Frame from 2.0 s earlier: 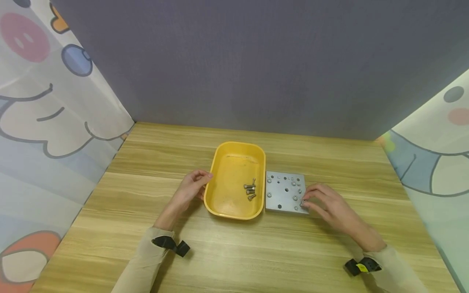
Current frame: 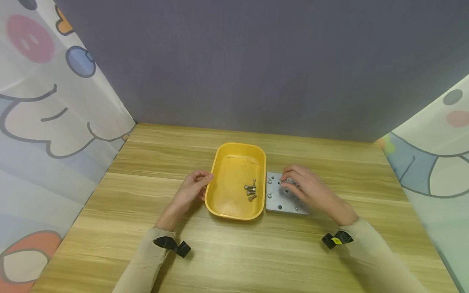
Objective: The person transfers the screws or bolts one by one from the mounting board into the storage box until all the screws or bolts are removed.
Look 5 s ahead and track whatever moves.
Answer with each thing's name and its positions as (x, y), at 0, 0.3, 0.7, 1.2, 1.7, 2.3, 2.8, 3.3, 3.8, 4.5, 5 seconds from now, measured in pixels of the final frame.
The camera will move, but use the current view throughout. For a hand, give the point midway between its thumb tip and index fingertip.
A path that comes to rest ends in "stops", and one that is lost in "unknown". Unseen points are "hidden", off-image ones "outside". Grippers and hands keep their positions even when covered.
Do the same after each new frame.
small silver bolt: (281, 186) (279, 184) (275, 184) (268, 182) (263, 181) (257, 181) (253, 182) (250, 183) hidden hidden hidden
right hand: (283, 186) (281, 186) (277, 186) (269, 185) (264, 183) (257, 184) (252, 185) (251, 189) (249, 190) (249, 187) (252, 199)

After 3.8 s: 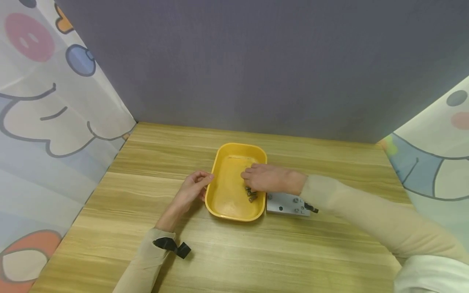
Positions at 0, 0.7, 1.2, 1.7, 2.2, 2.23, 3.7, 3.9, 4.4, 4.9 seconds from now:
right hand: (250, 191) (250, 188) (253, 200) (258, 198) (270, 201) (271, 202) (293, 214) (296, 215) (299, 217) (300, 217)

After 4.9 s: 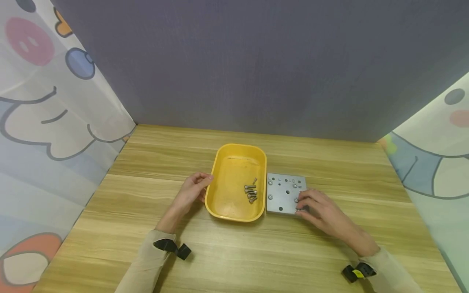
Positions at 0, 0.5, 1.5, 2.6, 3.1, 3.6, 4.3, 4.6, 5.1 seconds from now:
small silver bolt: (298, 211) (297, 210) (296, 208) (296, 205) (291, 202) (287, 197) (278, 190) (275, 188) (270, 184)
right hand: (300, 217) (299, 216) (299, 213) (298, 209) (294, 205) (288, 200) (280, 192) (277, 189) (272, 186)

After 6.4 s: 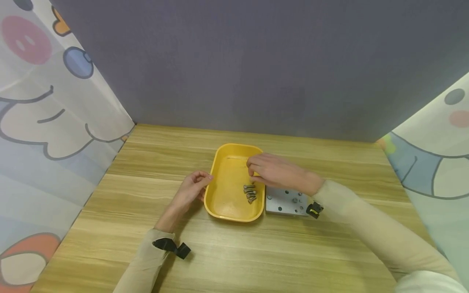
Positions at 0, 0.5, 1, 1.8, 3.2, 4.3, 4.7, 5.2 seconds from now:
right hand: (251, 180) (245, 182) (243, 183) (241, 184) (264, 176) (292, 178) (298, 182) (303, 193)

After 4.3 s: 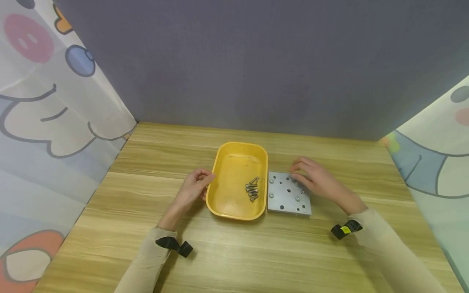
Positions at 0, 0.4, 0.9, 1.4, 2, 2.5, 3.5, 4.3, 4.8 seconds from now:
small silver bolt: (303, 192) (303, 192) (303, 192) (303, 191) (302, 190) (302, 192) (302, 188) (298, 184) (289, 180)
right hand: (294, 177) (300, 181) (305, 192) (307, 196) (304, 195) (307, 198) (307, 194) (301, 186) (293, 182)

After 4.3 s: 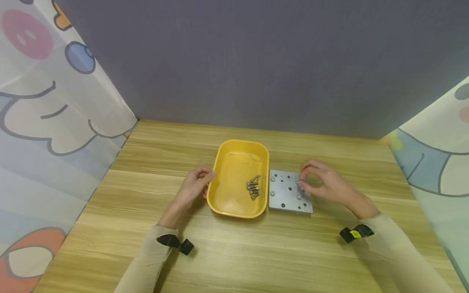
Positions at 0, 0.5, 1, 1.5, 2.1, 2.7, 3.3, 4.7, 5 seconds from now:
small silver bolt: (300, 182) (291, 178) (281, 176) (274, 174) (268, 174) (260, 174) (255, 176) hidden hidden
right hand: (303, 184) (295, 181) (284, 178) (276, 177) (268, 175) (261, 175) (256, 178) (249, 185) (248, 185)

